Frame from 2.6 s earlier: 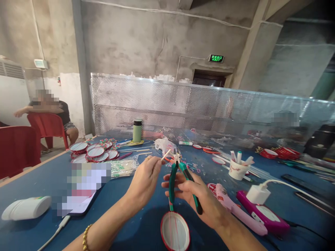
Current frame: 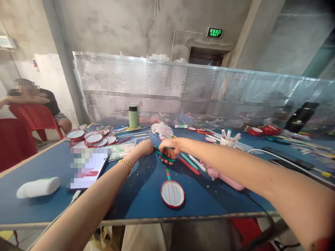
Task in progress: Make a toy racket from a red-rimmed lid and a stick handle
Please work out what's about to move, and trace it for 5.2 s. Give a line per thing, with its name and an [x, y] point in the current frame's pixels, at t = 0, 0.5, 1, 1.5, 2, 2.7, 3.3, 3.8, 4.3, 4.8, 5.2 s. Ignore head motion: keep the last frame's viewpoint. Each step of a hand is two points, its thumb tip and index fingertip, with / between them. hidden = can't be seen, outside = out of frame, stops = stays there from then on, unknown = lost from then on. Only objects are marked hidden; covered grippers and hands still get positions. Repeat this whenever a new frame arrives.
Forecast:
green-handled cutting pliers: [164, 155] [165, 156] [164, 154] [166, 152] [172, 129] [172, 130] [173, 159] [173, 159] [172, 160] [169, 153] [164, 151]
right hand: [161, 155]/[160, 157] [163, 155]/[160, 154] [162, 157]/[161, 157] [167, 153]/[164, 156] [170, 139]/[170, 136] [167, 140]/[170, 139] [169, 168]/[173, 173] [169, 168]/[173, 173] [169, 169]/[172, 174] [166, 161]/[167, 162] [161, 156]/[163, 158]

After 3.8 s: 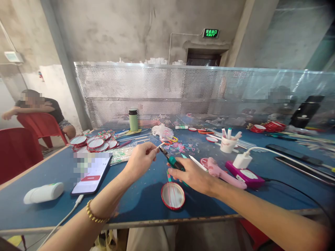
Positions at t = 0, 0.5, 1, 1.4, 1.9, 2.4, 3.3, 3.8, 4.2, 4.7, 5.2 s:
green-handled cutting pliers: [172, 161] [171, 162] [168, 155] [163, 153] [162, 153] [162, 151] [162, 149] [170, 144] [193, 133] [192, 137] [191, 141]
left hand: [156, 150]/[156, 157] [158, 152]/[156, 159] [154, 147]/[154, 152] [151, 148]/[153, 150] [152, 147]/[153, 149] [151, 146]/[153, 149] [152, 146]/[154, 149] [154, 148]/[156, 149] [154, 132]/[155, 134] [149, 139]/[149, 137] unknown
right hand: [168, 170]/[172, 175] [168, 170]/[171, 176] [166, 163]/[166, 164] [161, 158]/[162, 160] [160, 156]/[159, 159] [160, 156]/[160, 158] [161, 156]/[160, 156] [167, 146]/[167, 146] [180, 127]/[186, 132] [182, 139]/[189, 139] [175, 129]/[176, 126]

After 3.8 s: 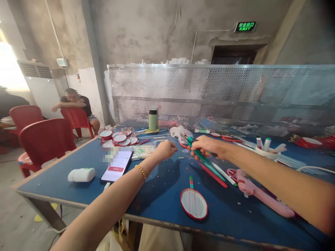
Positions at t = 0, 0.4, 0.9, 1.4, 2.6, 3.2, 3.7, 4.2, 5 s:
green-handled cutting pliers: [196, 149] [221, 139] [218, 144] [216, 149] stops
small pale green cap: hidden [169, 146] [169, 146] hidden [188, 157] [188, 150] [191, 149] hidden hidden
left hand: [175, 150]/[177, 152] [176, 134]/[176, 136] [169, 140]/[169, 139] unknown
right hand: [191, 150]/[192, 151] [206, 131]/[212, 138] [205, 144]/[213, 146] [200, 133]/[201, 130] [196, 153]/[190, 153] [195, 151]/[191, 150] [197, 148]/[193, 146] [201, 147]/[197, 148] [197, 148]/[196, 149]

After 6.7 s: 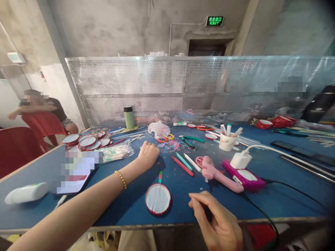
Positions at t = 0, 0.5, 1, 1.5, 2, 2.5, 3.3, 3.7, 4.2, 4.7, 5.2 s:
small wooden stick: hidden hidden hidden hidden [142, 177] [144, 185] [145, 185] [148, 188] stops
red-rimmed toy racket with striped handle: [158, 199] [158, 199] [158, 199] [158, 199] [158, 199] [156, 193] [154, 184] stops
left hand: [154, 152]/[154, 155] [169, 158]/[172, 159] [165, 176]/[166, 178] [157, 168]/[158, 176] [138, 178]/[140, 186] [139, 188]/[144, 193] [140, 188]/[145, 190] [143, 190]/[145, 189] stops

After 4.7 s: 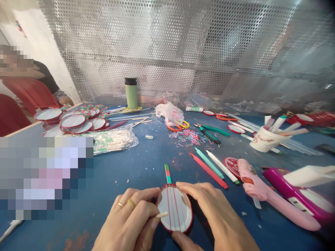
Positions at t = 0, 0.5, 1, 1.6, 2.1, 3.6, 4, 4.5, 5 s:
small wooden stick: [162, 215] [163, 215] [164, 213] [165, 216] [168, 218] [175, 222] [179, 216] [179, 212] [178, 209]
red-rimmed toy racket with striped handle: [174, 208] [175, 209] [173, 209] [173, 210] [176, 213] [180, 220] stops
left hand: [158, 218]/[158, 217] [157, 219]/[159, 217] [156, 220]/[160, 216] [157, 219]/[161, 216] [156, 222]/[163, 215] [166, 223]/[174, 221] [172, 215]/[180, 214] [169, 213]/[178, 213] [168, 212]/[179, 208]
right hand: [182, 218]/[180, 191] [182, 218]/[180, 188] [173, 223]/[175, 194] [175, 222]/[178, 192] [181, 222]/[178, 193] [180, 225]/[179, 195] stops

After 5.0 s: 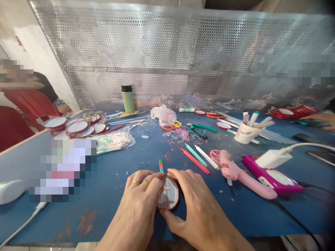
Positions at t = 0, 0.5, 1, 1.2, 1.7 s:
small wooden stick: [166, 187] [166, 185] [157, 184] [161, 194] [179, 190]
left hand: [158, 188]/[167, 187] [157, 186]/[166, 187] [150, 188]/[155, 194] [156, 194]/[161, 199] [170, 193]/[177, 194]
right hand: [171, 199]/[168, 176] [170, 200]/[168, 175] [163, 209]/[166, 176] [171, 199]/[167, 196] [185, 191]/[180, 198]

